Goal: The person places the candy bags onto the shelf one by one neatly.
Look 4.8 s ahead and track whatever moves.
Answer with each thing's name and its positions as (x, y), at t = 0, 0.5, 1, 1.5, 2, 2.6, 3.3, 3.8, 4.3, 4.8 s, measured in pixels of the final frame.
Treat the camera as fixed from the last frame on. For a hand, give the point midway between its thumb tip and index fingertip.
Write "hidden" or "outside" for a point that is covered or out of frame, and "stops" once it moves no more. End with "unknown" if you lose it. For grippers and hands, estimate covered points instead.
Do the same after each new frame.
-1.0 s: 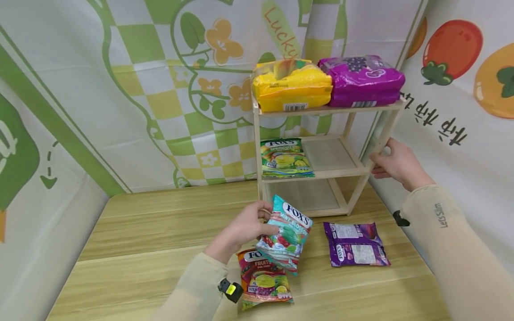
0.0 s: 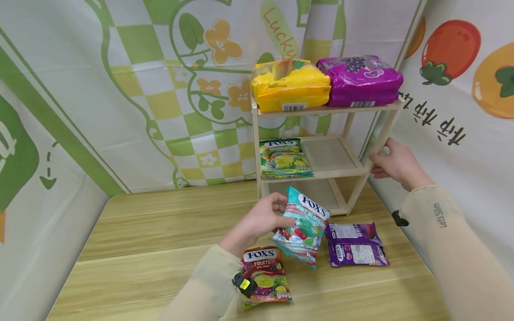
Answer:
teal Fox's mint candy bag: (303, 226) (312, 221) (320, 213) (325, 204) (327, 198) (329, 192) (331, 189) (332, 185) (334, 181) (333, 178)
left hand: (285, 211) (293, 205) (300, 199) (304, 191) (304, 185) (304, 182) (302, 177) (307, 175) (308, 168) (307, 165)

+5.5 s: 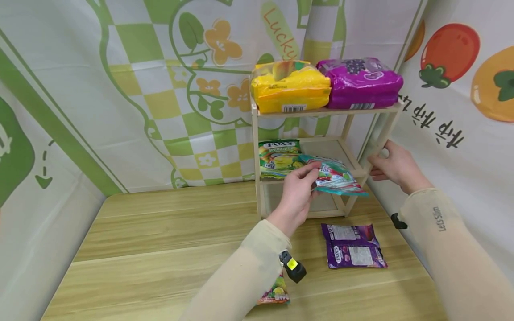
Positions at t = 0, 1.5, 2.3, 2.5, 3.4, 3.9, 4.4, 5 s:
teal Fox's mint candy bag: (333, 177) (332, 171) (331, 170) (331, 169) (330, 161) stops
left hand: (313, 166) (319, 177) (319, 178) (318, 177) (318, 169) (318, 168) (316, 167) (316, 172)

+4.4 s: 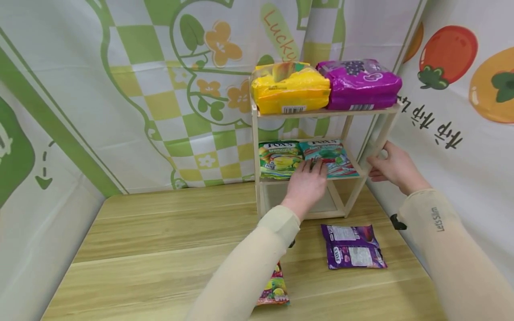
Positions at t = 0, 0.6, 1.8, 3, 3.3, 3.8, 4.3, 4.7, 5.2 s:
left hand: (316, 168) (316, 173) (305, 181) (282, 178) (273, 177) (253, 173) (252, 158) stops

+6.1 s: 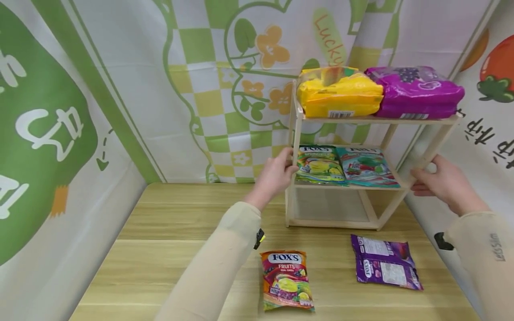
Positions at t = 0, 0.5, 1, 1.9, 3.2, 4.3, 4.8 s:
right hand: (402, 164) (401, 165) (403, 176) (381, 209) (364, 246) stops

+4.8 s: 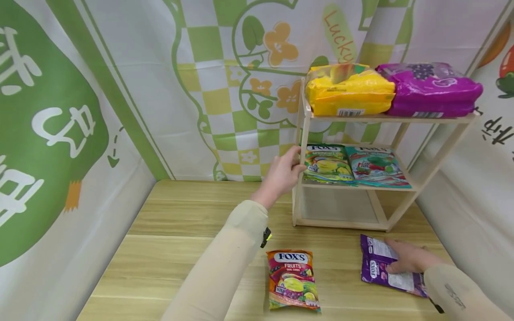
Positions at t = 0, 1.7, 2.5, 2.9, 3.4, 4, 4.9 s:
purple Fox's berries candy bag: (394, 266) hidden (395, 271) (396, 260) (391, 244) (379, 249) (372, 259)

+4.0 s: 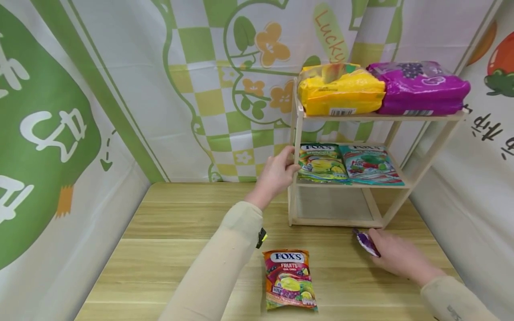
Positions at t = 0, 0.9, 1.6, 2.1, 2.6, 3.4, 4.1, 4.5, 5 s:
purple Fox's berries candy bag: (373, 247) (368, 256) (369, 262) (371, 263) (370, 263) (370, 263) (371, 261) (368, 258) (365, 250)
right hand: (360, 247) (349, 254) (351, 249) (364, 247) unknown

